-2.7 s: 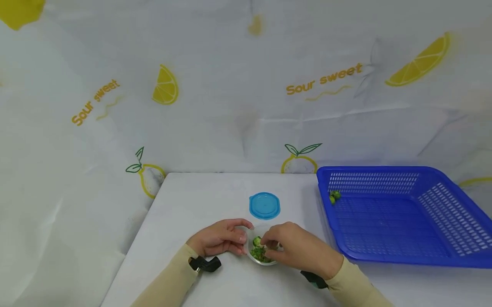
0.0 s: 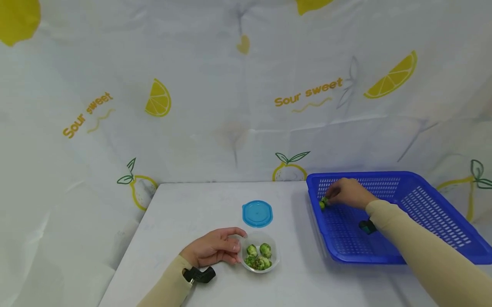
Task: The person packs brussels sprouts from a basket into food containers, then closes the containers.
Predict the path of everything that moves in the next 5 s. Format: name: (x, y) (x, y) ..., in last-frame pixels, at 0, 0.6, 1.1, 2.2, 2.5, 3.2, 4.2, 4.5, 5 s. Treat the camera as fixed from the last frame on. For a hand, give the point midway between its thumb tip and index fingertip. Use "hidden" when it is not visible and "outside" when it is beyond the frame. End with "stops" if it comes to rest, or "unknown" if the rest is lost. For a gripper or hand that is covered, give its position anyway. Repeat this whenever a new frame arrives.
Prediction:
green brussels sprout: (326, 201) (333, 200) (337, 198) (257, 234) (255, 238) stops
right hand: (333, 202) (341, 202) (343, 199) (264, 235) (262, 239) (262, 240) (312, 209) (331, 199) (327, 205)

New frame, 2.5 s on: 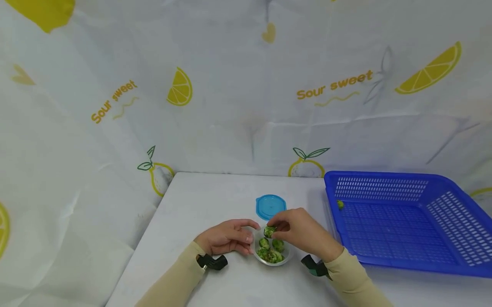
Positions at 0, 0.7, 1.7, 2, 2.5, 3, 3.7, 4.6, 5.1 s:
green brussels sprout: (341, 205) (341, 205) (341, 205) (341, 205) hidden hidden (346, 199) (302, 196) (275, 225)
right hand: (277, 233) (277, 234) (330, 208) (349, 198) (345, 204) (345, 207) (352, 202) (308, 197) (281, 226)

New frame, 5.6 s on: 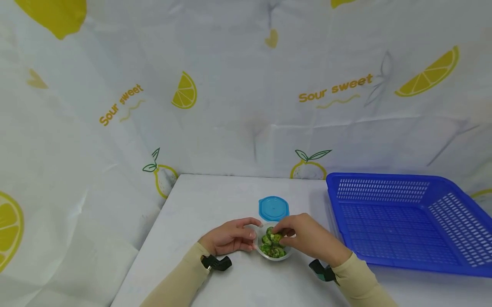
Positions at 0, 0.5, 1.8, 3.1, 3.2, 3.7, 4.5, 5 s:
blue plastic lid: (274, 208) (274, 208) (274, 208) (270, 199) (270, 202) (269, 220) (272, 232) (272, 237)
left hand: (264, 231) (264, 231) (258, 208) (256, 201) (256, 203) (256, 211) (261, 223) (263, 228)
right hand: (282, 241) (282, 242) (297, 207) (295, 201) (296, 203) (295, 214) (295, 227) (295, 234)

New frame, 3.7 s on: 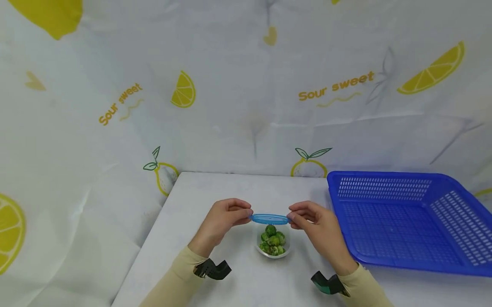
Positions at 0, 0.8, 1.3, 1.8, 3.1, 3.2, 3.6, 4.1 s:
clear round plastic container: (272, 241) (272, 241) (272, 241) (272, 241) (269, 223) stops
blue plastic lid: (270, 219) (272, 231) (273, 236) (273, 237) (269, 218) stops
green brussels sprout: (271, 230) (271, 230) (271, 230) (271, 230) (267, 213) stops
left hand: (256, 211) (262, 223) (263, 227) (263, 229) (261, 215) stops
right hand: (295, 213) (295, 226) (296, 233) (296, 231) (290, 214) stops

